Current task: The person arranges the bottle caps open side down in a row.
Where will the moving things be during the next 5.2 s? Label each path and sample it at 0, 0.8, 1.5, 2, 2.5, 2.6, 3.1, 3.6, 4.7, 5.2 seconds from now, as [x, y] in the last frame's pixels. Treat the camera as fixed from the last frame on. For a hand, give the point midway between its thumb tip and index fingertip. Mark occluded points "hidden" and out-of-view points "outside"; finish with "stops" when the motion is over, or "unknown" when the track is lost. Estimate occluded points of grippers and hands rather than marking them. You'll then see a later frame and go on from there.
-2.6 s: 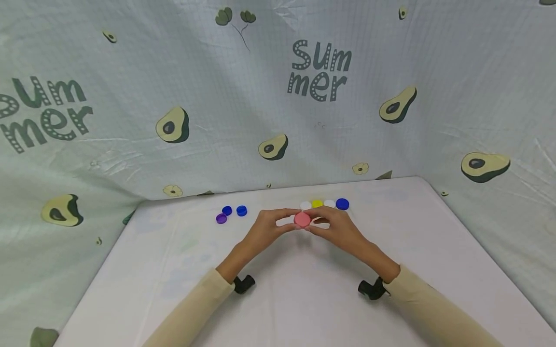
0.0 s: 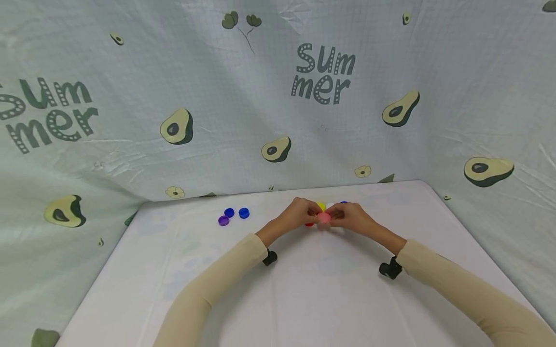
purple bottle cap: [223, 221] [223, 221] [223, 221] [223, 221] [223, 221] [223, 221] [223, 221] [227, 223] [231, 222] [241, 227]
left hand: [318, 218] [316, 219] [316, 220] [306, 219] [245, 215] [234, 215] [214, 219] [220, 224] [226, 222] [235, 227]
right hand: [323, 220] [321, 220] [320, 221] [318, 221] [277, 226] [268, 227] [234, 224] [228, 223] [230, 224] [239, 229]

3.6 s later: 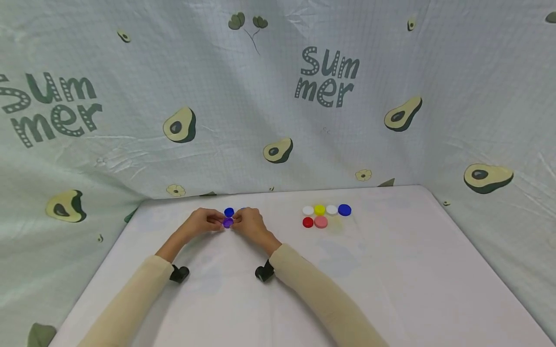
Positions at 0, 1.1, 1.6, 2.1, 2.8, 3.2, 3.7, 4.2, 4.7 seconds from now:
purple bottle cap: [228, 223] [232, 222] [241, 227] [248, 227] [259, 226] [265, 219] [278, 219] [288, 215] [298, 208]
left hand: [220, 223] [226, 221] [236, 227] [243, 227] [254, 225] [260, 220] [270, 218] [284, 217] [296, 209]
right hand: [228, 223] [230, 224] [240, 229] [247, 229] [257, 228] [265, 222] [276, 221] [289, 214] [298, 212]

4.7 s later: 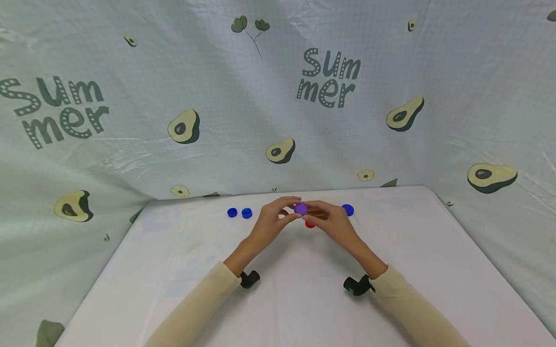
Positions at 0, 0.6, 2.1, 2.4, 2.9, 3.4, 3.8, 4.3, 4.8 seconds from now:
purple bottle cap: [301, 208] [318, 208] [338, 212] [339, 216] [338, 218] stops
left hand: [298, 209] [315, 210] [334, 214] [334, 216] [333, 218] [333, 222] [333, 222] [308, 216] [247, 216]
right hand: [300, 211] [318, 212] [336, 215] [337, 219] [335, 220] [336, 224] [335, 222] [326, 216] [282, 221]

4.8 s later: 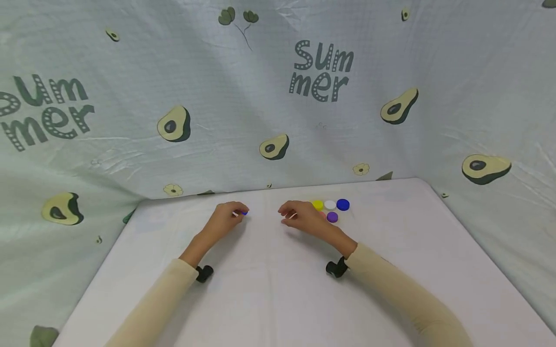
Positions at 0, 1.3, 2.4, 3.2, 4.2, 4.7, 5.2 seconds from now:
blue bottle cap: [244, 211] [243, 211] [245, 205] [254, 212] [268, 220] [270, 217] [280, 213]
left hand: [242, 214] [238, 210] [240, 206] [249, 214] [263, 219] [265, 218] [275, 214]
right hand: [277, 218] [244, 211] [242, 207] [252, 215] [266, 221] [268, 219] [279, 215]

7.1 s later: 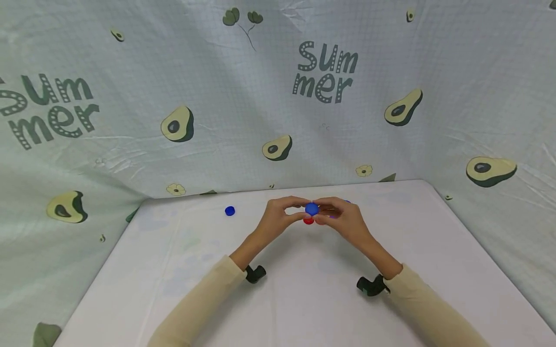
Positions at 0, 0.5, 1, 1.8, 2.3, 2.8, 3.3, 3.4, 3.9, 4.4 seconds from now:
blue bottle cap: [312, 208] [330, 208] [341, 209] [352, 211] [351, 212] stops
left hand: [306, 209] [325, 208] [336, 210] [347, 211] stops
right hand: [311, 211] [330, 210] [341, 211] [351, 212] [349, 213] stops

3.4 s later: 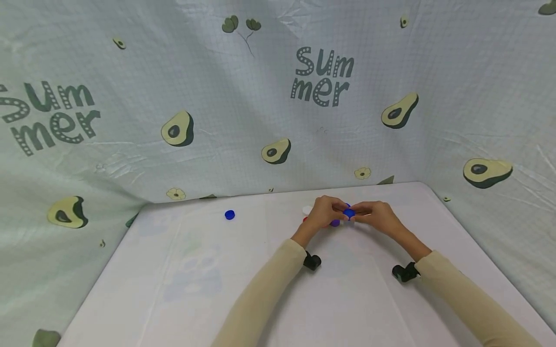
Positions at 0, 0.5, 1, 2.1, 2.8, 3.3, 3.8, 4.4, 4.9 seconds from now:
left hand: [344, 212] [345, 214] [343, 215] [333, 214] [268, 219] [228, 217] [225, 214] [227, 213] [232, 210]
right hand: [347, 213] [347, 215] [346, 216] [342, 213] [287, 222] [254, 218] [239, 209] stops

